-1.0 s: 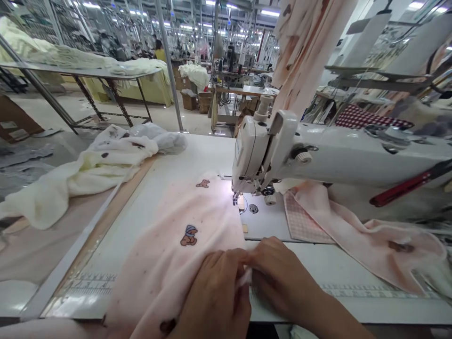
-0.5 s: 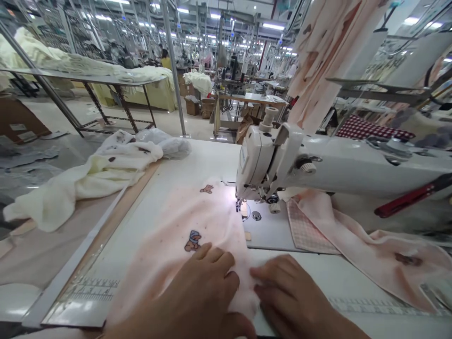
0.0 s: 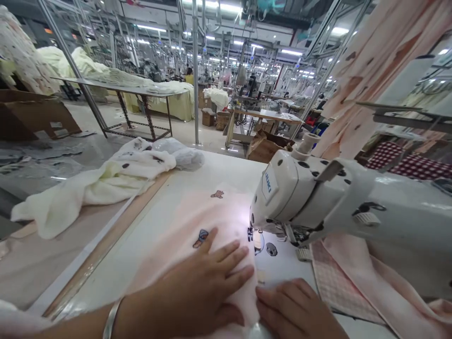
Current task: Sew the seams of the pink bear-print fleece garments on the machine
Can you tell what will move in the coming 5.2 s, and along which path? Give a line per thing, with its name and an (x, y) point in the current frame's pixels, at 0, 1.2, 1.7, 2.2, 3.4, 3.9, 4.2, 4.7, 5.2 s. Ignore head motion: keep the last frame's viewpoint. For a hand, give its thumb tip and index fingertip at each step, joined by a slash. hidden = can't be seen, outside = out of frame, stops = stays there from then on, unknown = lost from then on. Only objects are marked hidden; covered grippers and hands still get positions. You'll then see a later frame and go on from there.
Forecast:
pink bear-print fleece garment: (194, 247) outside hidden hidden (169, 336) (174, 334) (157, 293) (181, 250) (181, 240)
left hand: (246, 320)/(255, 271) (242, 239)/(238, 243) unknown

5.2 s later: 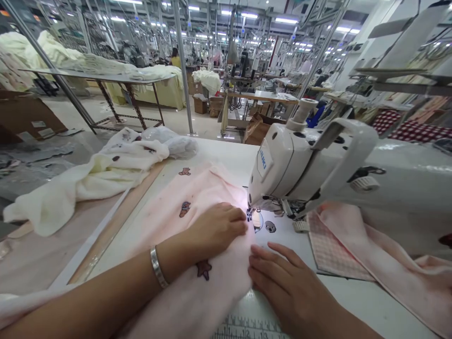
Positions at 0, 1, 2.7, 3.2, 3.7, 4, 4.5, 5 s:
pink bear-print fleece garment: (180, 226) (143, 272) (137, 252) (134, 237) (132, 231) (159, 261) (173, 253) (174, 247)
left hand: (245, 229)/(247, 231) (213, 266)/(225, 244) (243, 273)/(250, 262) (246, 249)/(252, 231) (222, 258)/(226, 232) (250, 287)/(256, 275) (247, 258)/(249, 235) (252, 255)/(252, 231)
right hand: (261, 279)/(248, 274) (165, 216)/(167, 196) (272, 227)/(270, 233) unknown

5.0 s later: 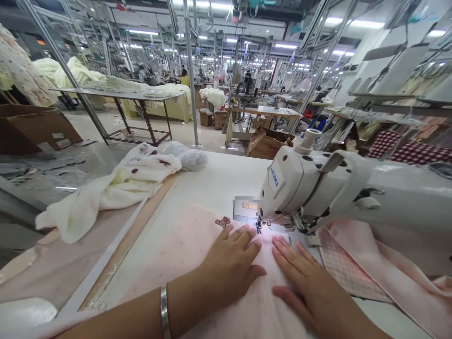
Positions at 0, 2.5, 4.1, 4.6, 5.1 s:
pink bear-print fleece garment: (187, 259) (31, 263) (94, 266) (109, 272) (141, 267)
small pink bear-print fleece piece: (399, 278) (399, 278) (399, 278) outside outside
left hand: (265, 269)/(263, 244) (29, 177)/(54, 179) (231, 314)/(241, 255) (321, 336)/(294, 258) outside/(323, 338)
right hand: (275, 287)/(269, 251) outside/(331, 300) unknown

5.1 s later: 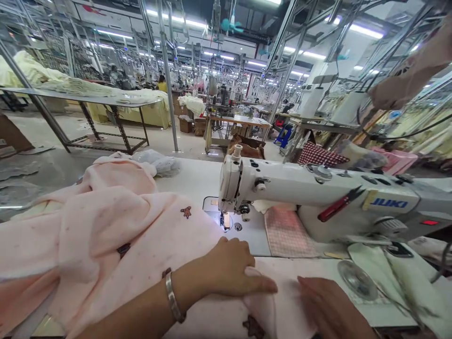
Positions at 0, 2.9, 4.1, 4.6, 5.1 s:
pink bear-print fleece garment: (120, 245) (135, 235) (133, 239) (113, 238) (121, 211)
small pink bear-print fleece piece: (282, 297) (211, 270) (212, 274) (214, 266) (203, 241)
left hand: (271, 275)/(251, 277) (221, 274)/(225, 250) (229, 277)/(229, 252) (209, 265)/(213, 238) (209, 216)/(215, 201)

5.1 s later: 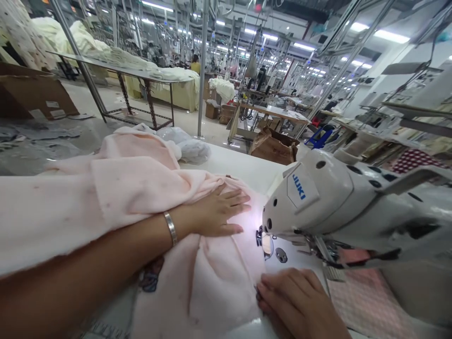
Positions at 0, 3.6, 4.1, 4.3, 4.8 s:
pink bear-print fleece garment: (131, 202) (101, 236) (117, 239) (123, 238) (133, 248)
left hand: (243, 231)/(251, 209) (249, 250)/(249, 250) (272, 295)/(265, 257) (272, 295)/(266, 258) outside/(306, 338)

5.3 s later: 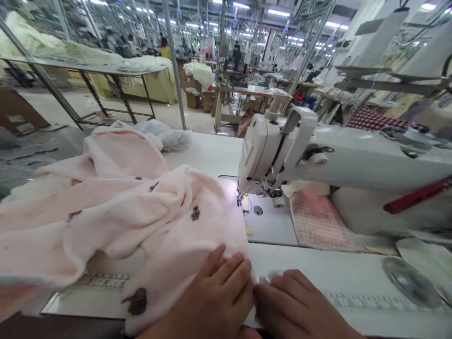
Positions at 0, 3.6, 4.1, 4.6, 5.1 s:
pink bear-print fleece garment: (134, 221) (98, 227) (102, 231) (113, 213) (132, 219)
left hand: (267, 337)/(253, 283) (222, 206)/(223, 209) (232, 256)/(235, 231) (238, 238)/(244, 211) (233, 238)/(242, 233)
right hand: (269, 304)/(259, 305) (254, 290)/(241, 268) (237, 293)/(231, 264) (238, 265)/(233, 239) (242, 270)/(238, 254)

